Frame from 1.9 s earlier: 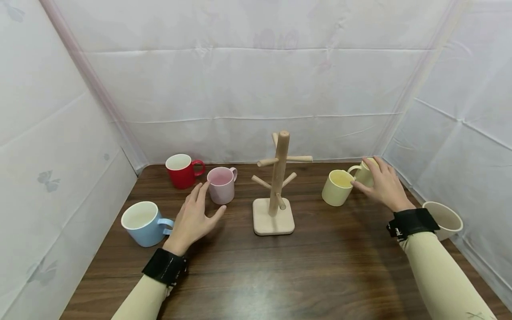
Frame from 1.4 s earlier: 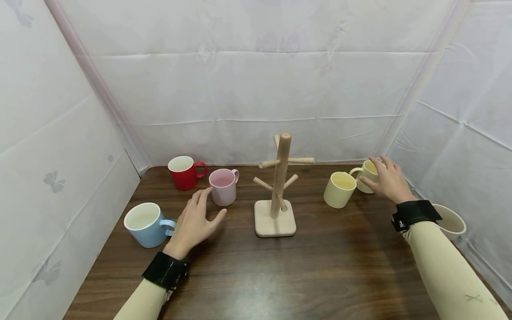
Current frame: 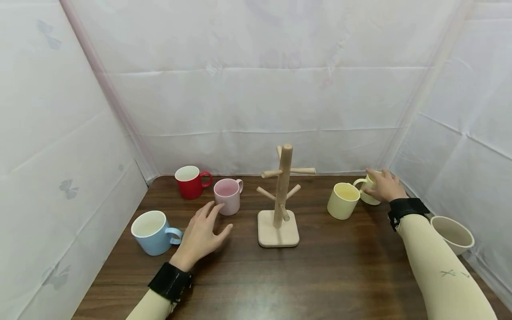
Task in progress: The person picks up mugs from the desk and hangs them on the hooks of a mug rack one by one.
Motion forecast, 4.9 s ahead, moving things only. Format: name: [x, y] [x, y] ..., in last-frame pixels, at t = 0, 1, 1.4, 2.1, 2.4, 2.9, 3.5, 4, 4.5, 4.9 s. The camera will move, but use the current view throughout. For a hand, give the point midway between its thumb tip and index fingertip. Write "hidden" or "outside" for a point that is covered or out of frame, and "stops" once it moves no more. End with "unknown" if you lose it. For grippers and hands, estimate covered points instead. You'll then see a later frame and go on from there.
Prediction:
pale yellow mug: [370, 190] [370, 191] [372, 192] [378, 193] [383, 188] [381, 182] [376, 189] [359, 204] [339, 221] [321, 232]
left hand: [220, 216] [221, 224] [222, 225] [226, 223] [227, 222] [231, 217] [242, 213] [254, 220] [260, 224] [266, 230]
right hand: [361, 180] [362, 180] [364, 181] [372, 183] [377, 179] [378, 175] [373, 184] [359, 200] [339, 216] [322, 226]

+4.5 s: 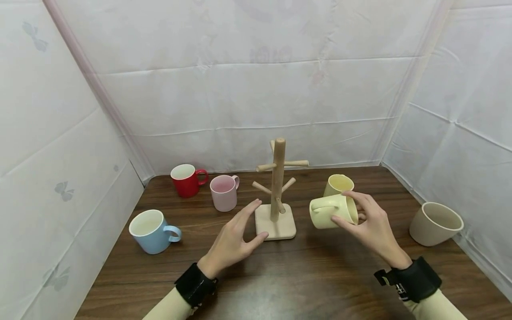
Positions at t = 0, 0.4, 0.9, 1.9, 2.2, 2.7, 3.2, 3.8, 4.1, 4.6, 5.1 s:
pale yellow mug: [333, 212] [316, 223] [301, 232] [287, 236] [287, 236] [287, 237] [286, 237] [285, 234] [286, 232] [285, 229] [285, 228]
left hand: [257, 218] [263, 224] [268, 233] [271, 240] [271, 241] [272, 242] [271, 241] [270, 238] [270, 236] [269, 232] [270, 231]
right hand: [333, 207] [317, 218] [301, 226] [290, 231] [289, 230] [289, 230] [289, 231] [291, 232] [292, 229] [292, 224] [291, 222]

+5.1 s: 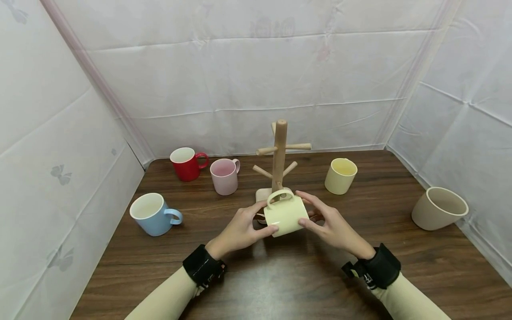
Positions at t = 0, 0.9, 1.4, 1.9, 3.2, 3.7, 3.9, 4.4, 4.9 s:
left hand: [270, 217] [269, 213] [268, 212] [267, 209] [268, 209] [267, 209] [267, 208] [260, 199] [250, 164]
right hand: [292, 208] [290, 204] [289, 201] [289, 200] [288, 198] [288, 197] [288, 198] [294, 190] [300, 165]

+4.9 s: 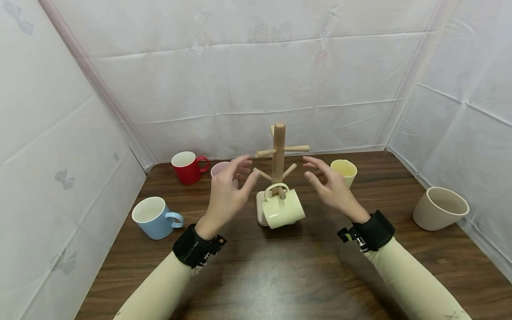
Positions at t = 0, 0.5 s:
left hand: [249, 166] [262, 138]
right hand: [299, 167] [299, 149]

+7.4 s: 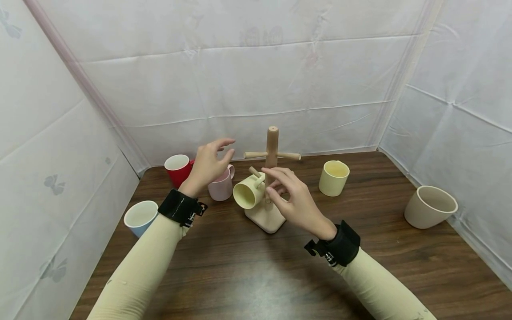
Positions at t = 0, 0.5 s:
left hand: [227, 146] [222, 156]

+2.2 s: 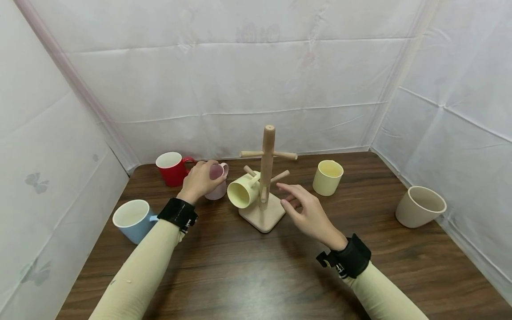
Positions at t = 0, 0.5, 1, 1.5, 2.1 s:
pink mug: [216, 181] [216, 181] [216, 181] [214, 179] [205, 185]
left hand: [214, 170] [214, 170] [213, 171] [208, 167] [200, 170]

